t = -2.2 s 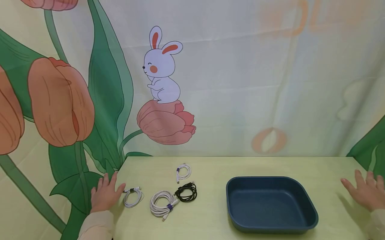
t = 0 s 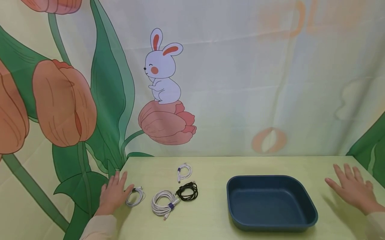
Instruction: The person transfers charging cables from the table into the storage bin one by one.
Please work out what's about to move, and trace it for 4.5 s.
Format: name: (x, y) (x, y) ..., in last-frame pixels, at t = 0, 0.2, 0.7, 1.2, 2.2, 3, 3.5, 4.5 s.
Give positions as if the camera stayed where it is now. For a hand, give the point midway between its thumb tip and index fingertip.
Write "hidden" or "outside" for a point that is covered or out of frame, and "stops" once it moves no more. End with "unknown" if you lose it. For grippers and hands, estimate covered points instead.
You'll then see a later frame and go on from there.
left hand: (133, 172) (134, 171) (138, 171) (142, 172) (150, 173) unknown

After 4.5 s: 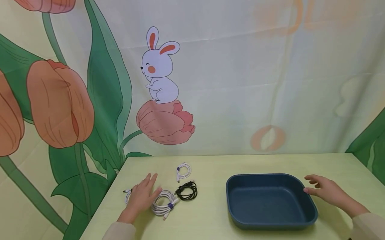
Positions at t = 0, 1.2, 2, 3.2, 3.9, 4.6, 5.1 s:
left hand: (159, 174) (166, 175) (170, 175) (175, 176) (179, 178) (182, 177) (183, 176)

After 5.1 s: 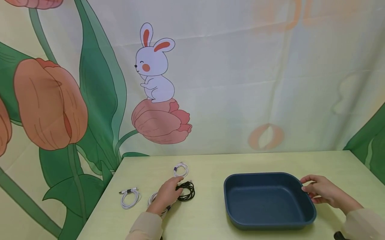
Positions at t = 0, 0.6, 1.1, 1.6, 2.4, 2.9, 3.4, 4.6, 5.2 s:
coiled black charging cable: (185, 191) (185, 191) (185, 191) (185, 191) (186, 191) (187, 191) (187, 190) (191, 187) (195, 186)
left hand: (180, 176) (180, 177) (180, 178) (180, 179) (180, 178) (181, 178) (181, 176) (185, 174) (188, 173)

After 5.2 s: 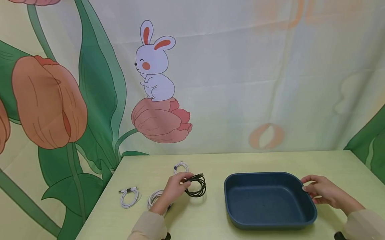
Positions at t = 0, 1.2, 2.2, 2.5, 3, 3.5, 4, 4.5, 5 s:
coiled black charging cable: (195, 185) (205, 184) (216, 187) (221, 188) (228, 189) (235, 188) (238, 189) (241, 190) (243, 191)
left hand: (188, 172) (197, 171) (208, 172) (211, 173) (218, 173) (224, 173) (227, 173) (229, 173) (233, 174)

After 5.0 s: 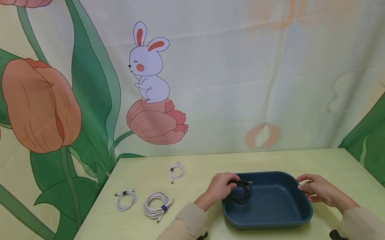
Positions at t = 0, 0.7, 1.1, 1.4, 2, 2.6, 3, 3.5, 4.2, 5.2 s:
coiled black charging cable: (240, 191) (243, 193) (243, 195) (242, 195) (243, 195) (244, 197) stops
left hand: (229, 175) (232, 177) (232, 178) (231, 179) (232, 178) (232, 178) (233, 178) (233, 179) (233, 181) (236, 179)

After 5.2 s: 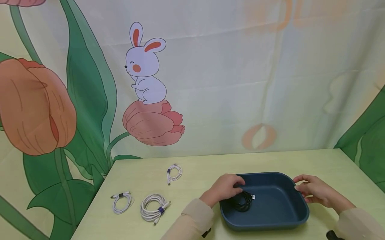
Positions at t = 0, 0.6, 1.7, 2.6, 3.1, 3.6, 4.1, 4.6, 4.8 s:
left hand: (233, 180) (239, 191) (241, 208) (240, 206) (234, 208) (234, 203) (235, 201) (233, 195) (232, 193)

